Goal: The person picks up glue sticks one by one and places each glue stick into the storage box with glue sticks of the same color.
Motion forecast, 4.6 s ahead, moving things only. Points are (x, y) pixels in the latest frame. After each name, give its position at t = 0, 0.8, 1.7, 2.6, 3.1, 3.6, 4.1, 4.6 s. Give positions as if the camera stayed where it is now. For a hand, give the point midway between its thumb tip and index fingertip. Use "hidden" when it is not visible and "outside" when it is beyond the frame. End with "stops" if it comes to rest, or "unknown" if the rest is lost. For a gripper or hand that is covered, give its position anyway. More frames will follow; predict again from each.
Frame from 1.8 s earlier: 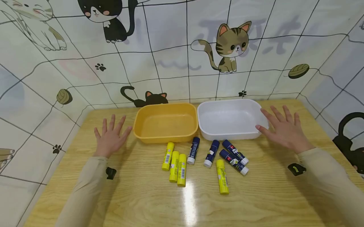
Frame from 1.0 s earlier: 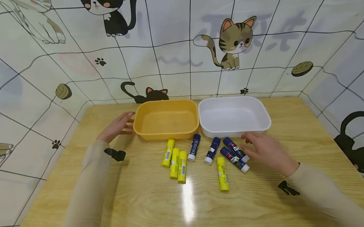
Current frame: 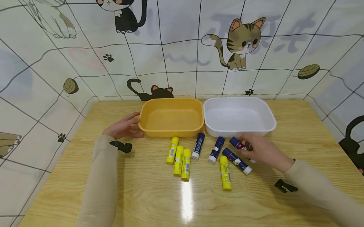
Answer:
dark blue glue stick: (242, 149) (242, 119) (244, 111) (252, 118) (263, 118) stops
dark blue glue stick: (237, 161) (237, 161) (237, 161) (237, 161) (237, 161) (237, 161) (237, 161) (250, 148)
right hand: (241, 148) (239, 118) (241, 110) (250, 111) (251, 110) (247, 121) (251, 141) (253, 151)

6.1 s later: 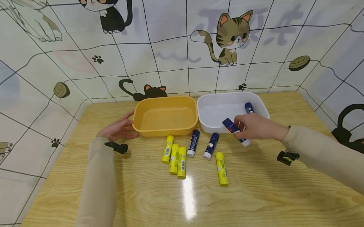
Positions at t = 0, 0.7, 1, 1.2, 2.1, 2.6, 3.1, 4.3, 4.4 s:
dark blue glue stick: (236, 132) (238, 109) (237, 105) (237, 104) (241, 112) stops
right hand: (237, 133) (239, 110) (239, 105) (239, 104) (241, 112) (241, 108) (236, 114) (218, 145) (218, 146)

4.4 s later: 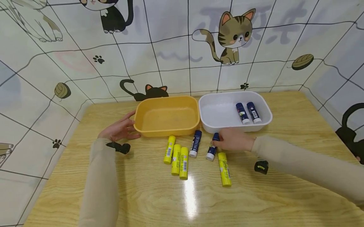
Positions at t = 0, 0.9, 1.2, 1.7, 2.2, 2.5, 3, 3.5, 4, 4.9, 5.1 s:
dark blue glue stick: (213, 147) (214, 147) (216, 148) (221, 140) (229, 131) (231, 123) (234, 113) (234, 106) (233, 111) (225, 117) (225, 117)
right hand: (220, 146) (216, 146) (216, 146) (222, 138) (230, 129) (233, 122) (235, 112) (234, 102) (233, 109) (238, 112) (234, 115)

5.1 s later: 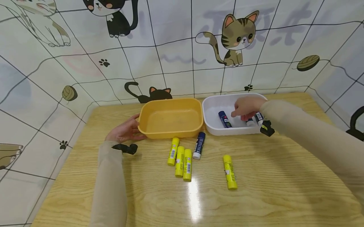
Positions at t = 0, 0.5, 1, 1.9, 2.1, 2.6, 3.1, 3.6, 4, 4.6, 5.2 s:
dark blue glue stick: (199, 146) (199, 146) (199, 146) (199, 146) (200, 146) (204, 148) (207, 150) (210, 144) (214, 128) (228, 112) (237, 108)
right hand: (238, 116) (224, 122) (217, 138) (204, 148) (204, 149) (204, 148) (208, 149) (211, 143) (216, 127) (229, 111) (237, 106)

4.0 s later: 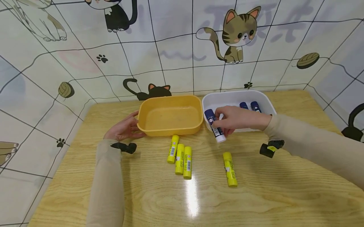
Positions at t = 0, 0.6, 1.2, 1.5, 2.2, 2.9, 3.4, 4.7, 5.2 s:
dark blue glue stick: (215, 125) (228, 110) (237, 105) (240, 111) (237, 112) stops
right hand: (217, 125) (230, 108) (238, 103) (240, 111) (239, 111) (232, 118) (237, 139) (226, 158) (220, 153)

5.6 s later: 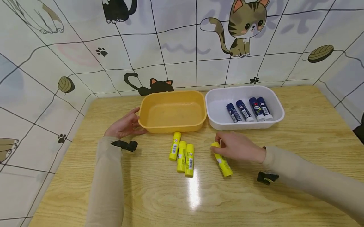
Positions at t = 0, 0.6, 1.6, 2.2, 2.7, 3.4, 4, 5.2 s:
yellow glue stick: (221, 160) (199, 151) (180, 128) (184, 110) (185, 109) (187, 113) (191, 115) hidden
right hand: (217, 147) (196, 141) (176, 118) (185, 103) (182, 100) (186, 104) (191, 104) (193, 115)

